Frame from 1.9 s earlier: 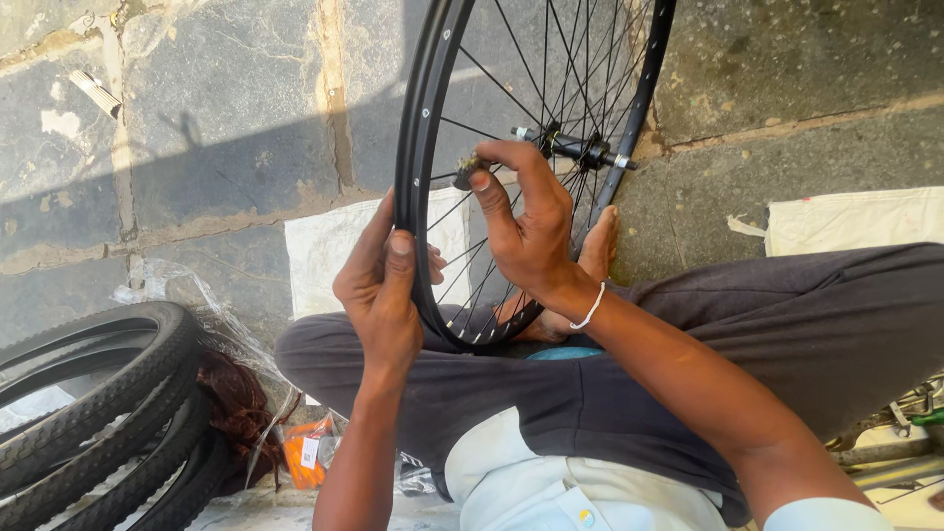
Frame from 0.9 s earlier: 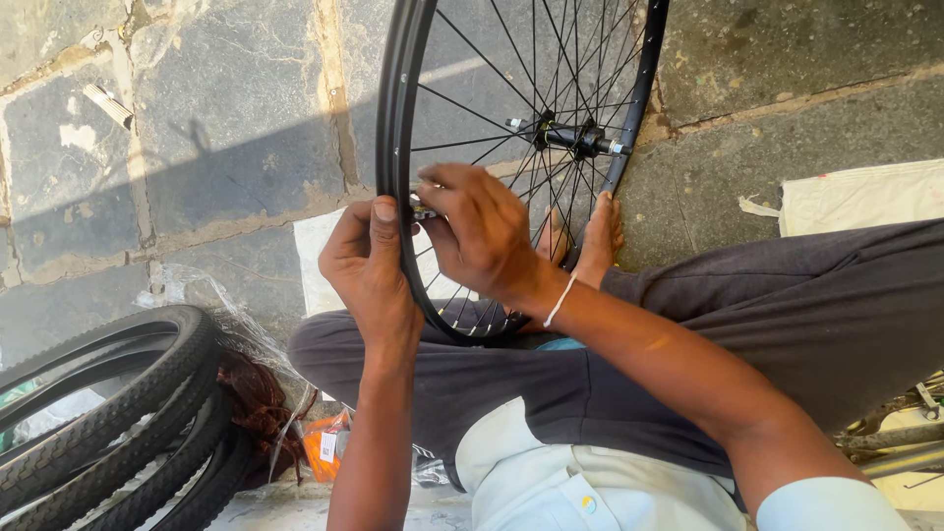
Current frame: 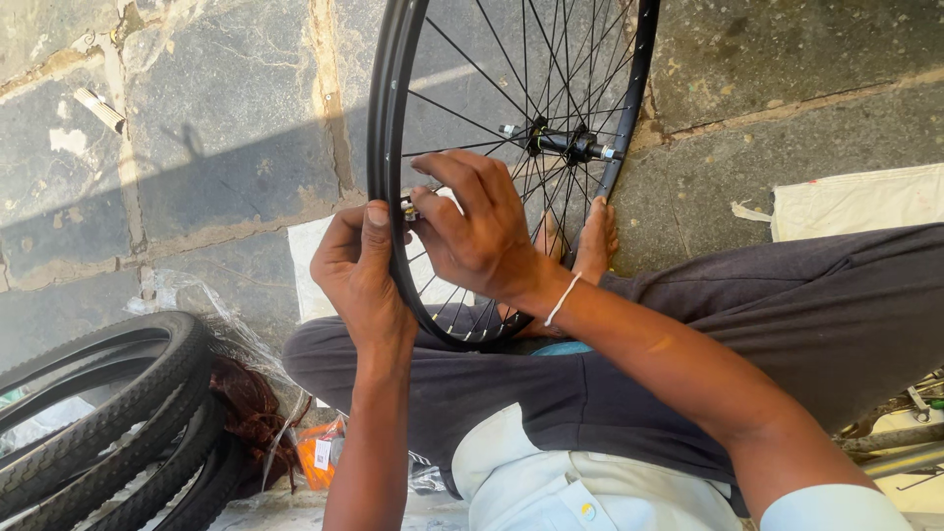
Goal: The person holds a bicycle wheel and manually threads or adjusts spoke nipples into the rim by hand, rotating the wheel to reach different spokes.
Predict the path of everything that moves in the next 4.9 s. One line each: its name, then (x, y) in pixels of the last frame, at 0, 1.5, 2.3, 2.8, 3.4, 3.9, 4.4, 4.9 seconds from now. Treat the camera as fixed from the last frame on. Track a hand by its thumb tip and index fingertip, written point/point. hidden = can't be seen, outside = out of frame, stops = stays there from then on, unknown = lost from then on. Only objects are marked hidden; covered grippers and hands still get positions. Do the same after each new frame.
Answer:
round metal spoke wrench: (411, 209) (431, 240) (441, 242) (440, 224) (435, 228) (474, 186) (444, 206) (419, 230)
left hand: (374, 208)/(392, 213) (388, 246)/(410, 250) (402, 236)/(422, 232) (396, 234)/(419, 247) (398, 236)/(415, 247) (406, 255)/(405, 215) (373, 229)/(384, 213) (380, 228)/(396, 221)
right hand: (419, 219)/(426, 199) (437, 282)/(416, 219) (448, 241)/(450, 225) (446, 263)/(439, 219) (443, 259)/(440, 218) (477, 204)/(477, 170) (438, 229)/(444, 185) (428, 222)/(425, 211)

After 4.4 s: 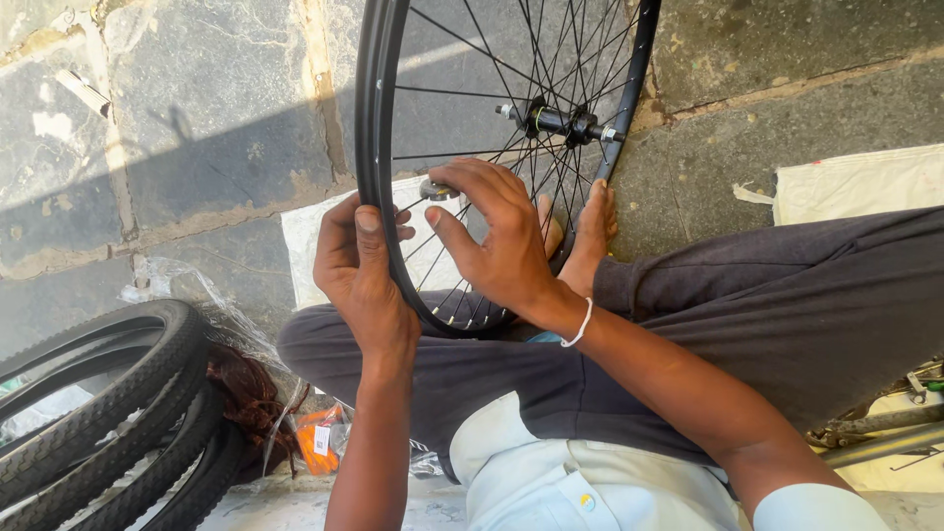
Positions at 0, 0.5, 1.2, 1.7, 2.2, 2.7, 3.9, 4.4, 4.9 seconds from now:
round metal spoke wrench: (438, 190) (412, 215) (413, 206) (421, 215) (442, 215) (466, 198) (424, 201) (439, 193) (454, 206)
left hand: (365, 215)/(376, 198) (372, 214)/(389, 207) (372, 205)/(396, 207) (379, 216)/(393, 214) (402, 225)/(422, 198) (384, 223)/(386, 178) (377, 203)/(404, 208) (392, 201)/(411, 220) (410, 247)/(405, 215)
right hand: (432, 214)/(438, 169) (422, 207)/(418, 196) (416, 223)/(416, 199) (424, 211)/(420, 200) (447, 229)/(451, 196) (466, 225)/(480, 198) (423, 206)/(422, 188) (447, 228)/(422, 173) (451, 209)/(450, 165)

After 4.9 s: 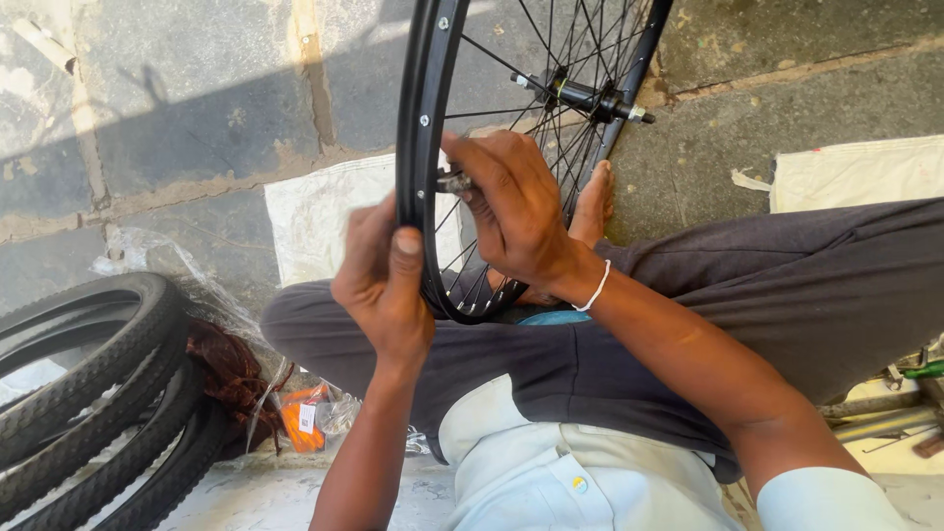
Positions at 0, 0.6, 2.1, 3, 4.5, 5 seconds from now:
round metal spoke wrench: (454, 181) (444, 175) (419, 169) (443, 147) (433, 189) (448, 195)
left hand: (407, 223)/(402, 190) (368, 184)/(391, 160) (378, 173)/(401, 174) (404, 206)/(445, 201) (393, 190)/(415, 201) (411, 246)/(396, 212)
right hand: (450, 185)/(452, 137) (433, 207)/(455, 157) (419, 198)/(429, 160) (446, 166)/(443, 135) (444, 209)/(432, 182) (442, 215)/(447, 186)

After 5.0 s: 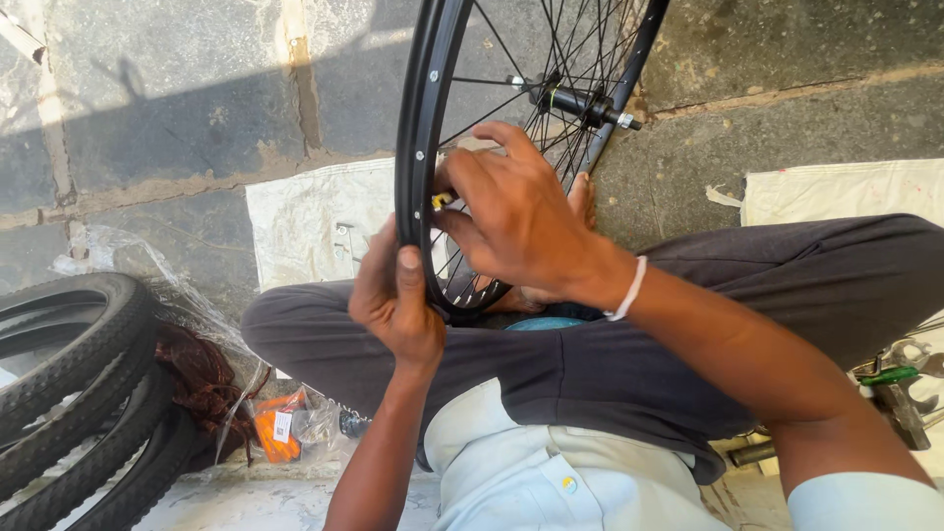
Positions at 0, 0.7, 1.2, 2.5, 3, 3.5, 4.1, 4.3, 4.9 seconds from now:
black spoked bicycle wheel: (552, 103) (542, 106) (545, 109) (535, 108) (535, 107) (533, 109) (543, 107) (549, 114) (560, 109)
round metal spoke wrench: (444, 199) (433, 166) (410, 185) (413, 161) (416, 159) (413, 157) (430, 177) (453, 169) (428, 158)
left hand: (406, 248)/(390, 214) (368, 178)/(372, 159) (361, 180)/(384, 191) (370, 164)/(396, 179) (366, 159)/(401, 164) (373, 163)/(408, 161) (387, 165)/(411, 175) (397, 177)/(440, 178) (389, 172)/(391, 158)
right hand: (436, 218)/(443, 189) (429, 192)/(430, 152) (416, 181)/(420, 169) (416, 197)/(403, 150) (423, 196)/(407, 124) (406, 196)/(407, 164) (435, 184)/(438, 156) (440, 199)/(457, 163) (454, 208)/(425, 131)

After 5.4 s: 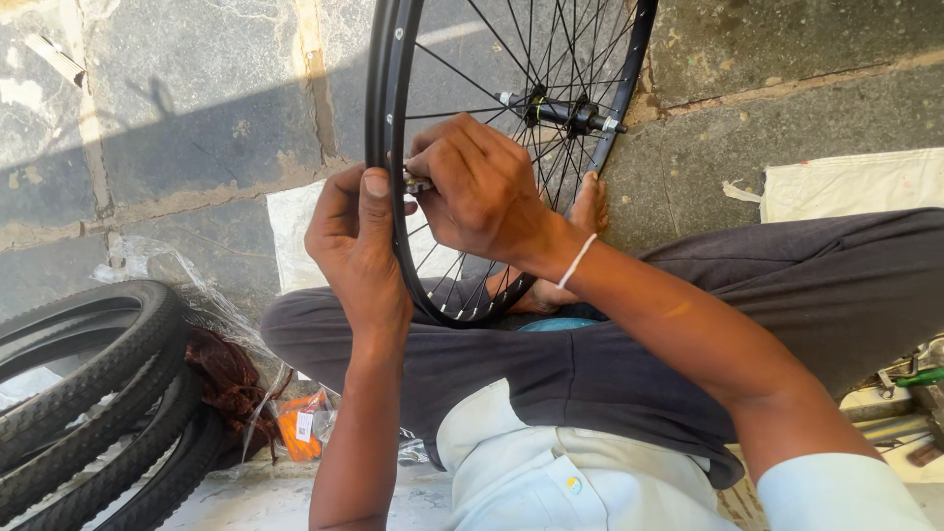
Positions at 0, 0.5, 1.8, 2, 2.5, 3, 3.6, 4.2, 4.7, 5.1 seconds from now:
black spoked bicycle wheel: (537, 114) (515, 97) (512, 112) (508, 121) (520, 100) (531, 98) (535, 113) (524, 91) (512, 78) (545, 63)
round metal spoke wrench: (417, 184) (492, 170) (499, 214) (500, 220) (546, 177) (520, 186) hidden hidden (507, 177) (577, 135)
left hand: (378, 183)/(393, 181) (423, 214)/(446, 180) (455, 213)/(464, 215) (455, 244)/(438, 216) (513, 245)/(454, 162) (509, 237)/(467, 191) (525, 296)/(468, 205) (510, 223)/(473, 171) (488, 238)/(435, 175) (513, 260)/(477, 186)
right hand: (413, 176)/(417, 160) (484, 183)/(491, 149) (492, 242)/(472, 200) (489, 213)/(494, 201) (546, 200)/(564, 166) (502, 220)/(474, 173) (545, 172)/(548, 154) (522, 218)/(485, 144) (495, 168)/(499, 151) (554, 146)/(551, 118)

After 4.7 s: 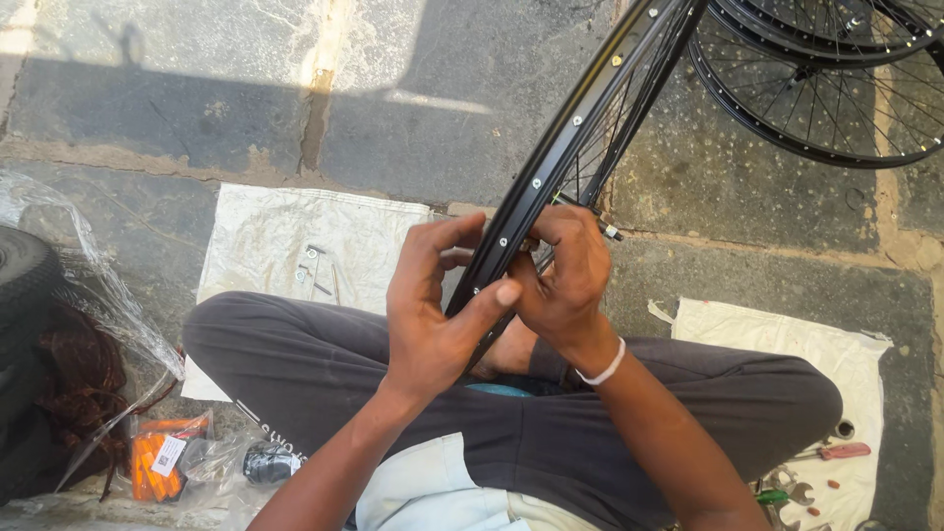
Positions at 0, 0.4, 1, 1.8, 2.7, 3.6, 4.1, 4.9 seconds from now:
black spoked bicycle wheel: (572, 170) (596, 167) (602, 157) (600, 160) (592, 161) (581, 171) (587, 166) (576, 162)
round metal spoke wrench: (528, 245) (591, 229) (547, 262) hidden hidden hidden hidden hidden
left hand: (509, 292)/(474, 224) (519, 318)/(502, 244) (539, 294)/(511, 225) (541, 281)/(519, 215) (533, 294)/(513, 210) (528, 289)/(494, 226) (540, 290)/(510, 231) (508, 321)/(493, 249)
right hand: (517, 234)/(532, 221) (571, 232)/(571, 209) (551, 285)/(529, 213) (537, 262)/(560, 241) (531, 262)/(549, 233) (511, 261)/(542, 249) (527, 251)/(552, 238) (531, 265)/(531, 227)

